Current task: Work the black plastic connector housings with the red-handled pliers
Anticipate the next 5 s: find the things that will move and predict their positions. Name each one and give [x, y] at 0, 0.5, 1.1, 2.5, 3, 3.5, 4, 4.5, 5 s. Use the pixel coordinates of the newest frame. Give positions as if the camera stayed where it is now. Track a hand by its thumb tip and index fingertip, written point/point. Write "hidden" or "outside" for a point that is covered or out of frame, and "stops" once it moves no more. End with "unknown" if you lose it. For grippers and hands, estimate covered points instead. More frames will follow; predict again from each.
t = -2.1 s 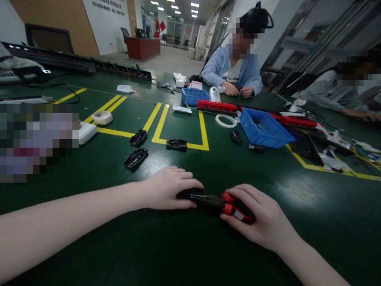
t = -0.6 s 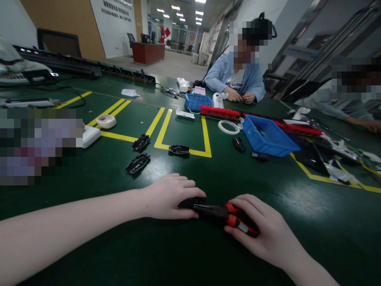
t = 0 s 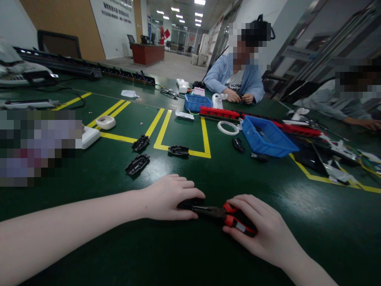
red-handled needle-nose pliers: [223, 214] [225, 213] [225, 212] [228, 213] [228, 216] [227, 219] [227, 206] [220, 199] [233, 241]
black plastic connector housing: [189, 204] [190, 204] [190, 202] [188, 203] [188, 203] [188, 203] [188, 208] [196, 198] [200, 205]
right hand: [227, 224]/[227, 205] [229, 224]/[228, 201] [229, 222]/[229, 199] [231, 224]/[235, 200] [230, 225]/[233, 200] [236, 222]/[232, 203] [248, 206]/[231, 191] [235, 199]/[224, 187] [220, 236]/[225, 211]

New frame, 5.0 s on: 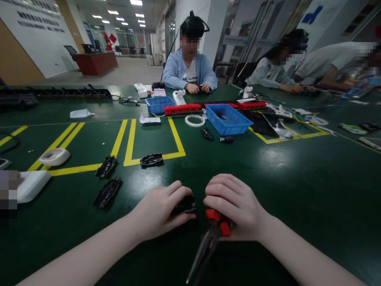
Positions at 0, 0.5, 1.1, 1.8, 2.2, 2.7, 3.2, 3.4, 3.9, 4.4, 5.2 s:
red-handled needle-nose pliers: [213, 232] [201, 201] [198, 193] [201, 190] [201, 190] [202, 187] [209, 176] [204, 180] stops
black plastic connector housing: [184, 206] [183, 212] [181, 202] [178, 198] [178, 198] [179, 200] [180, 200] [180, 201] [180, 197] [180, 202] [181, 207]
left hand: [192, 212]/[192, 197] [193, 219]/[190, 207] [193, 213]/[191, 196] [188, 206]/[194, 188] [191, 208]/[192, 188] [191, 209]/[193, 193] [191, 210]/[194, 191] [192, 210]/[194, 190] [187, 203]/[188, 170] [189, 211]/[183, 196] [192, 214]/[188, 205]
right hand: [204, 231]/[202, 204] [202, 217]/[203, 188] [201, 204]/[201, 183] [200, 191]/[206, 184] [201, 189]/[207, 185] [202, 187]/[207, 184] [205, 175]/[213, 176] [198, 181]/[208, 177] [204, 193]/[191, 191] [203, 202]/[188, 201] [194, 201]/[190, 204]

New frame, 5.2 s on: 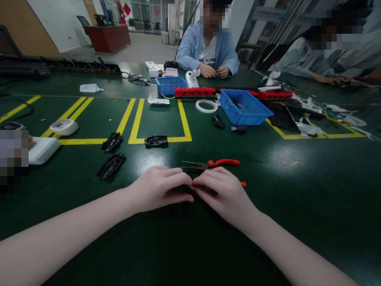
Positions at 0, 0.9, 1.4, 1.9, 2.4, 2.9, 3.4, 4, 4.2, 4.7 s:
left hand: [192, 197]/[189, 188] [187, 190]/[182, 185] [188, 192]/[183, 187] [189, 190]/[189, 184] [190, 192]/[201, 168] [191, 199]/[193, 176] [192, 202]/[193, 178] [193, 204]/[193, 181] [192, 204]/[193, 182] [192, 198]/[190, 176]
right hand: [196, 185]/[191, 187] [205, 190]/[202, 192] [215, 189]/[213, 194] [210, 185]/[198, 184] [209, 189]/[199, 182] [208, 191]/[197, 185] [206, 191]/[197, 192] [202, 195]/[194, 194] [199, 198]/[191, 198] [198, 191]/[191, 193]

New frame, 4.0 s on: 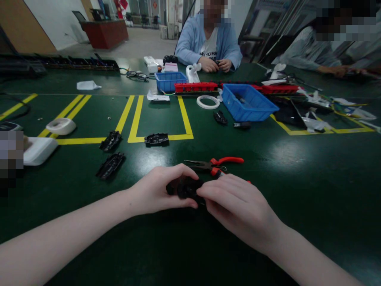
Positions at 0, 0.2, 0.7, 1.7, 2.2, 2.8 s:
red-handled needle-nose pliers: [211, 167] [211, 167] [211, 167] [214, 159] [215, 162] [218, 167]
black plastic connector housing: [186, 188] [185, 188] [185, 183] [175, 155] [175, 158] [180, 174]
left hand: [196, 206]/[196, 181] [196, 206]/[196, 182] [196, 200]/[193, 176] [179, 168]/[174, 148] [182, 173]/[182, 152] [190, 189]/[194, 171]
right hand: [206, 196]/[198, 196] [203, 200]/[195, 200] [202, 192]/[194, 195] [211, 168]/[219, 157] unknown

